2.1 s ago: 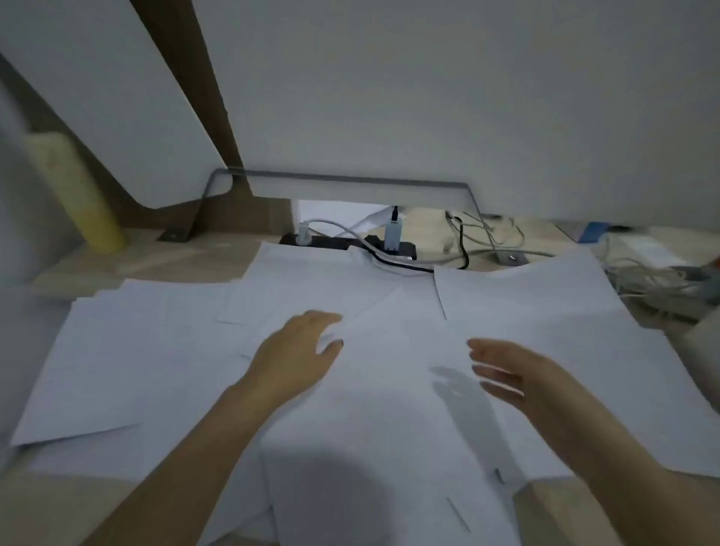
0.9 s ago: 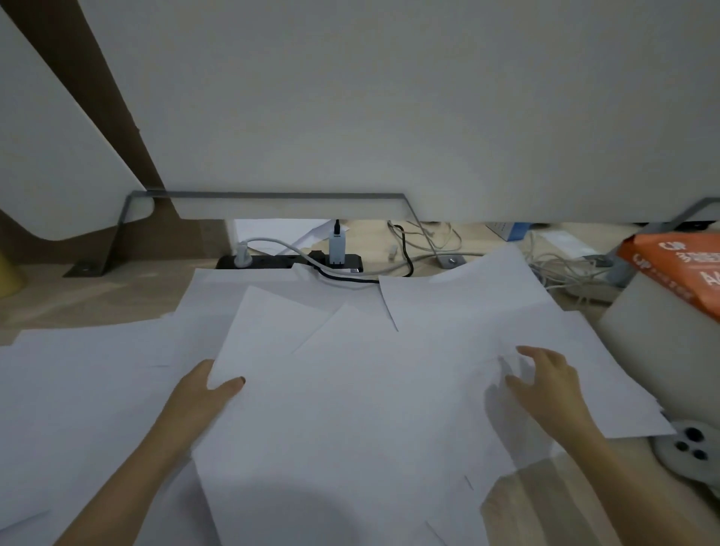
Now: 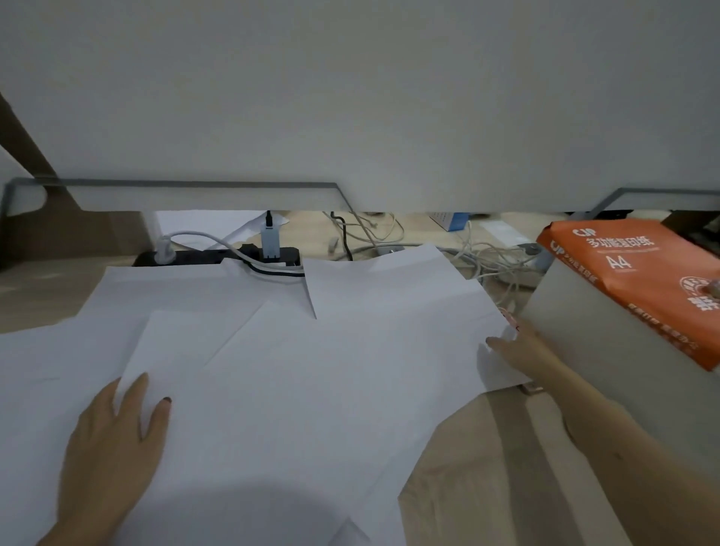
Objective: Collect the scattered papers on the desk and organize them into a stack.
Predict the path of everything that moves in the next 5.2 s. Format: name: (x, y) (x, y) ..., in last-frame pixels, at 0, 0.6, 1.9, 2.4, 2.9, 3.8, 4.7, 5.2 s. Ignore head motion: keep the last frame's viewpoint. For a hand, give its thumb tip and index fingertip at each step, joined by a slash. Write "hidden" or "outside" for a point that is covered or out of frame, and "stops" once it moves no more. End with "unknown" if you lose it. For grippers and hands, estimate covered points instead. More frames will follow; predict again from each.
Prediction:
bunch of white paper sheets: (315, 383) (314, 368) (319, 360) (265, 443) (233, 471) (230, 432) (277, 462) (267, 468)
left hand: (163, 406)/(139, 384) (169, 401)/(144, 388) (154, 410)/(149, 409) (151, 461)/(145, 449) (124, 454)/(155, 452) (144, 491)/(156, 472) (111, 472)/(143, 467) (154, 518)/(163, 530)
right hand: (486, 338)/(501, 314) (445, 297)/(468, 314) (466, 286)/(461, 284) (355, 484)/(351, 464) (406, 405)/(395, 403) (304, 419)/(330, 388) (421, 462)/(409, 451) (378, 498)/(367, 482)

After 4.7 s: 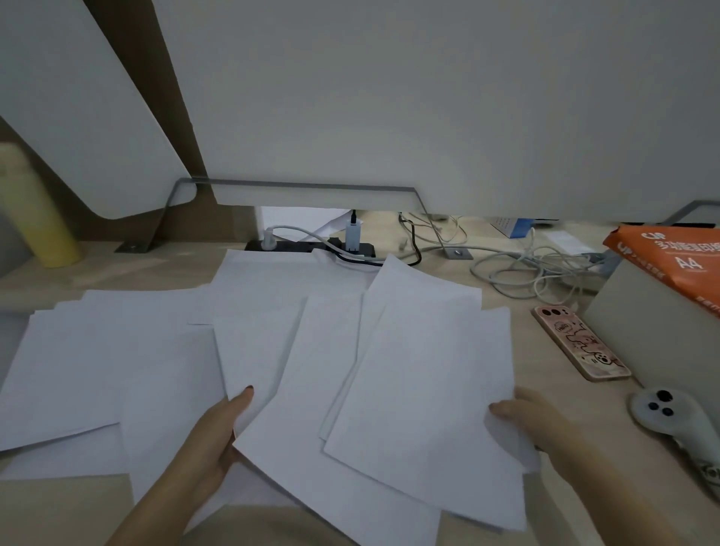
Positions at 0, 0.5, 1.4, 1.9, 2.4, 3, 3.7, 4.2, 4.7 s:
bunch of white paper sheets: (377, 394) (373, 393) (384, 363) (346, 403) (319, 362) (338, 332) (340, 376) (317, 374) (330, 251)
left hand: (257, 386)/(271, 391) (295, 414)/(295, 430) (220, 370)/(229, 359) (274, 388)/(279, 387) (244, 381)/(239, 351) (254, 397)/(254, 350) (251, 397)/(254, 392) (268, 386)/(267, 370) (257, 320)/(265, 281)
right hand: (493, 410)/(479, 408) (456, 434)/(446, 422) (494, 428)/(476, 388) (417, 437)/(405, 408) (414, 389)/(419, 371) (433, 297)/(426, 284) (424, 348)/(412, 342) (399, 374)/(405, 358) (413, 271)/(397, 253)

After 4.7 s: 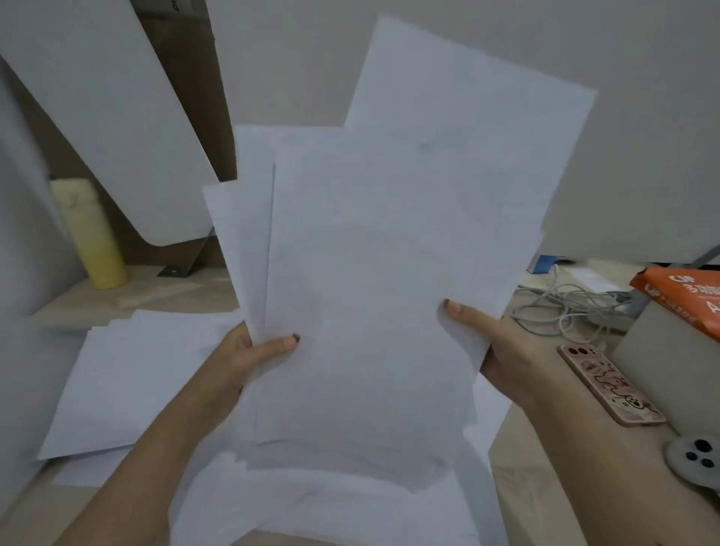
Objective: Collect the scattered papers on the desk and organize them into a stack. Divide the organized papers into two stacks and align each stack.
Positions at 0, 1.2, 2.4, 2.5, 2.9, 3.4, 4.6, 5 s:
bunch of white paper sheets: (371, 287) (376, 306) (387, 350) (374, 349) (375, 361) (385, 365) (670, 521) (698, 531)
left hand: (309, 350)/(309, 312) (313, 212)/(310, 208) (324, 275)/(302, 256) (302, 303)/(294, 281) (308, 330)/(288, 301) (339, 362)/(320, 350) (529, 468)/(535, 500) (511, 462)/(514, 492)
right hand: (448, 309)/(432, 290) (449, 291)/(435, 266) (455, 340)/(430, 317) (459, 361)/(425, 339) (456, 387)/(427, 344) (431, 413)/(413, 375) (678, 486)/(667, 487) (659, 468)/(644, 444)

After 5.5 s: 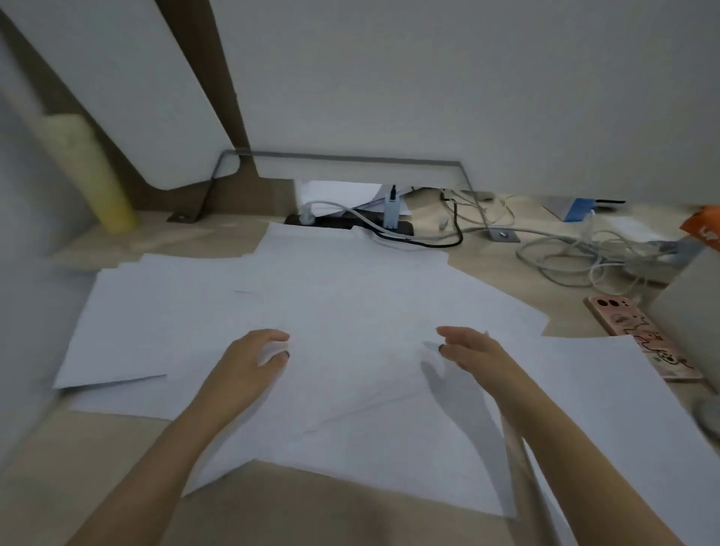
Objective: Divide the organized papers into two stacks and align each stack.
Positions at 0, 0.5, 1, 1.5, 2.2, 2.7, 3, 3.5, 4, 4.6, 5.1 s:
bunch of white paper sheets: (208, 326) (240, 348) (252, 312) (235, 311) (235, 304) (240, 288) (257, 311) (271, 326) (268, 323) (262, 334) (266, 274)
left hand: (285, 349)/(289, 335) (217, 363)/(186, 335) (196, 361)/(186, 340) (164, 371)/(113, 349) (104, 347)/(73, 338) (214, 333)/(214, 320) (238, 336)/(256, 338) (227, 356)/(235, 350) (230, 356)/(236, 349) (227, 376)/(233, 365) (179, 349)/(200, 311)
right hand: (440, 347)/(432, 328) (394, 337)/(402, 342) (395, 311)/(393, 304) (291, 367)/(320, 304) (349, 332)/(343, 333) (346, 305)/(338, 307) (288, 329)/(274, 316) (397, 298)/(399, 289) (366, 305)/(366, 309) (353, 368)/(336, 362) (338, 268)/(343, 266)

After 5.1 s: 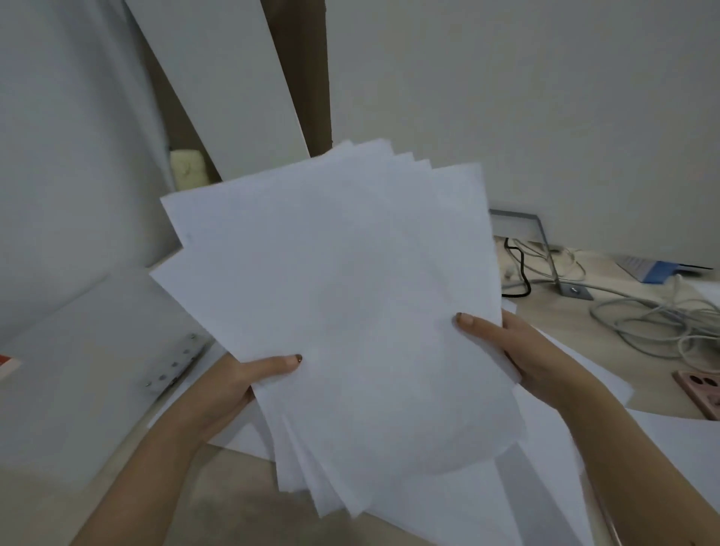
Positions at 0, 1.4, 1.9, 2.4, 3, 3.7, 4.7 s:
bunch of white paper sheets: (360, 310) (450, 319) (452, 326) (442, 328) (438, 326) (671, 479) outside
left hand: (307, 378)/(311, 341) (386, 322)/(376, 276) (376, 308)/(365, 275) (374, 313)/(363, 286) (358, 314)/(355, 290) (512, 390)/(532, 413) (616, 499)/(618, 519)
right hand: (451, 319)/(439, 313) (514, 354)/(474, 306) (526, 359)/(484, 313) (556, 189)/(538, 227) (503, 325)/(484, 309) (709, 427)/(696, 440) outside

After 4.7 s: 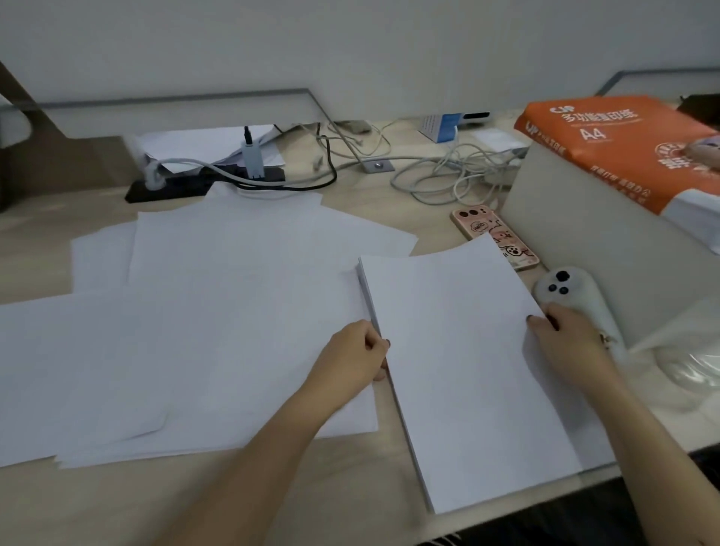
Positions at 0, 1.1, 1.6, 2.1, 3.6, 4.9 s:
bunch of white paper sheets: (472, 366) (184, 307) stops
bunch of white paper sheets: (219, 338) (238, 343) (249, 369) (245, 370) (258, 333) (156, 143)
left hand: (386, 336)/(385, 351) (16, 360)/outside (92, 363)/(28, 332) (124, 358)/(124, 323) (115, 331)/(125, 325) outside
right hand: (534, 317)/(538, 332) (278, 305)/(307, 262) (262, 295)/(278, 295) (219, 343)/(225, 333) (261, 297)/(261, 298) (144, 150)/(110, 123)

